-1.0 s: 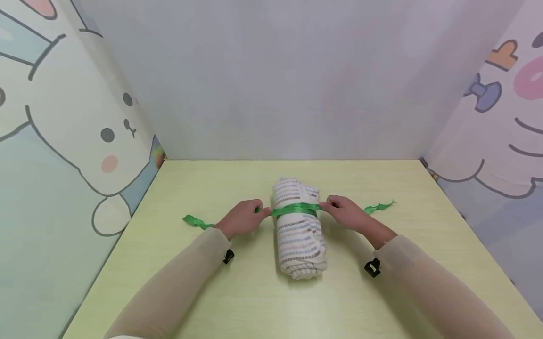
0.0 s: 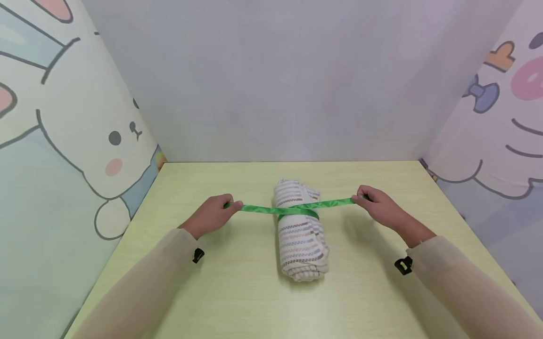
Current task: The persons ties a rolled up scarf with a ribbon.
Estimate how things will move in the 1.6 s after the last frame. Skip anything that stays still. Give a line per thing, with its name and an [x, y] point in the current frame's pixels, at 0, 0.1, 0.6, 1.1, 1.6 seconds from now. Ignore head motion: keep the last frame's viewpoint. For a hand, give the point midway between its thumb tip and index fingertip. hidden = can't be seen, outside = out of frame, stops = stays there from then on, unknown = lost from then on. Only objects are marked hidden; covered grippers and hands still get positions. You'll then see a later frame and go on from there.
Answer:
left hand: [235, 212] [233, 213] [229, 222] [221, 223] [220, 224]
right hand: [360, 202] [361, 205] [358, 215] [369, 213] [368, 216]

